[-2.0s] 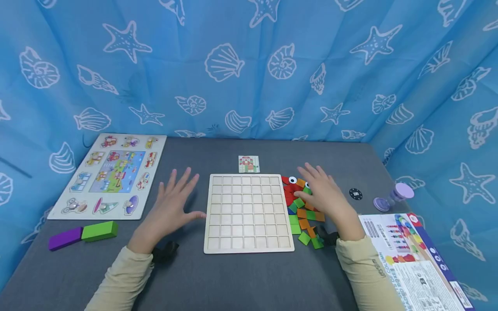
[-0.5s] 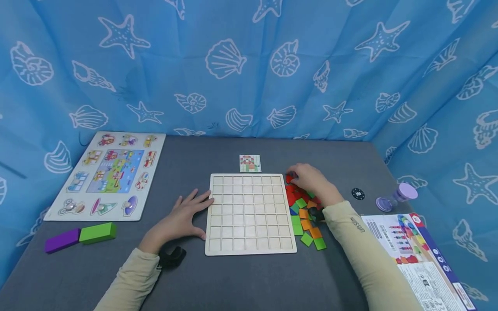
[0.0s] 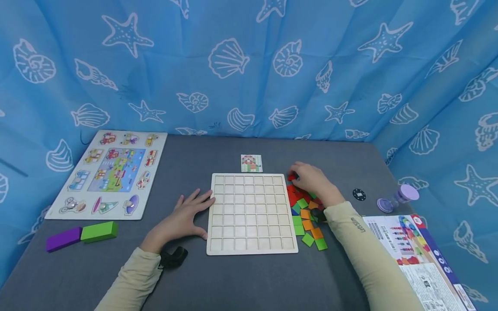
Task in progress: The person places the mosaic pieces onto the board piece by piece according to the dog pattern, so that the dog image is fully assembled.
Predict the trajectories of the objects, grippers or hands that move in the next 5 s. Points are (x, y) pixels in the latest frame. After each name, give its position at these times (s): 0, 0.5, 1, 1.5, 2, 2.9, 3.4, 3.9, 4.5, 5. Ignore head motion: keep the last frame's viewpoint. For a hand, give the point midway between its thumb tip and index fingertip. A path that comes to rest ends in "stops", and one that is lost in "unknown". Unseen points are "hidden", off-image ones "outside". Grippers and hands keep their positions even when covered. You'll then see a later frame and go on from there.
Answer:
red quarter-circle tile: (292, 177) (261, 172) (231, 178) stops
orange square tile: (308, 183) (308, 183) (308, 183) (308, 183) (302, 180) (294, 174) (240, 178) stops
right hand: (295, 179) (265, 175) (235, 179) (233, 182) (288, 174) (298, 176) (245, 178) (244, 179) (298, 187) (295, 184)

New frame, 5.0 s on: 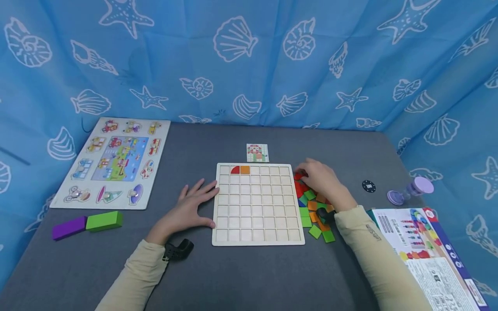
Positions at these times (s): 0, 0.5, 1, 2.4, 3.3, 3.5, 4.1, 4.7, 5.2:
red quarter-circle tile: (297, 176) (297, 174) (298, 170) (254, 170) stops
right hand: (303, 176) (302, 174) (300, 170) (258, 169) (309, 183) (302, 185) (302, 181) stops

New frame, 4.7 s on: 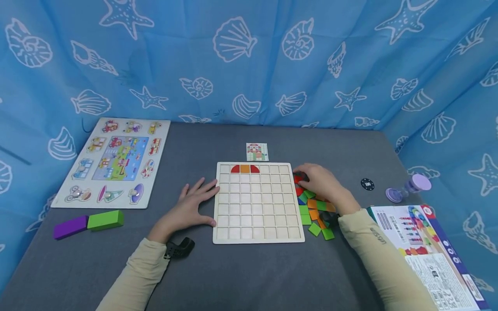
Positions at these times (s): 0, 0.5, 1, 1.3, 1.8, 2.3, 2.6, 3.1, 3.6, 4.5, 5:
red quarter-circle tile: (297, 179) (296, 177) (296, 176) (297, 178) (274, 170) (225, 177) stops
green square tile: (322, 184) (322, 184) (322, 184) (322, 184) (322, 184) (322, 184) (322, 184) (322, 184) (318, 181) (311, 177) (238, 184)
right hand: (300, 178) (301, 178) (299, 178) (301, 178) (279, 172) (232, 176) (230, 178) (233, 176) (317, 180) (317, 181) (247, 185)

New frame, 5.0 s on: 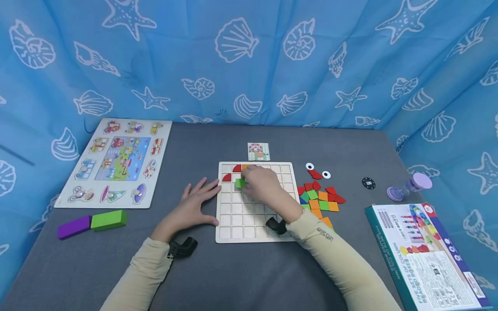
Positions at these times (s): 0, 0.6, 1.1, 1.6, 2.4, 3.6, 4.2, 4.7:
green square tile: (240, 183) (227, 186) stops
red quarter-circle tile: (301, 190) (301, 190) (301, 190) (301, 190) (301, 187) (224, 196) stops
right hand: (249, 185) (235, 185) (243, 182) (305, 186) (303, 190) (229, 197) (262, 173) (311, 164)

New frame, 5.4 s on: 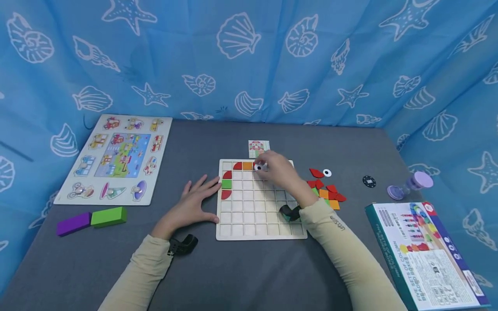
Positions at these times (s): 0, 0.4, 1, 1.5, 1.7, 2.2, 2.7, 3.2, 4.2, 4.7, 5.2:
round white eye tile: (258, 167) (239, 174) stops
red triangle tile: (313, 171) (313, 171) (313, 171) (313, 170) (313, 170) (309, 168) (307, 168) (285, 165) (248, 175) stops
right hand: (261, 167) (241, 175) (253, 172) (313, 171) (317, 172) (311, 169) (309, 171) (287, 169) (251, 176) (316, 169) (330, 173)

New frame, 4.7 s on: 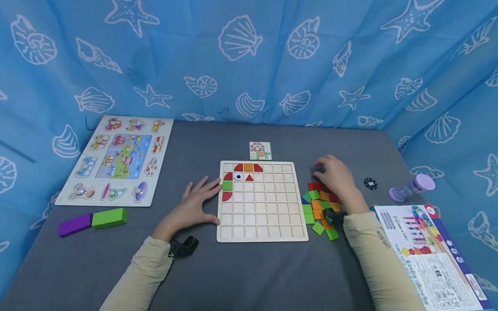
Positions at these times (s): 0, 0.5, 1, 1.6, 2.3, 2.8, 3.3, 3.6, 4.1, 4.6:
round white eye tile: (328, 174) (328, 174) (280, 170) (258, 176) stops
red quarter-circle tile: (317, 175) (317, 175) (317, 175) (317, 175) (316, 175) (316, 176) (314, 174) (316, 172) (318, 175) (289, 174)
right hand: (318, 171) (332, 175) (283, 173) (262, 177) (309, 171) (322, 176) (320, 174) (322, 175) (323, 174) (295, 176)

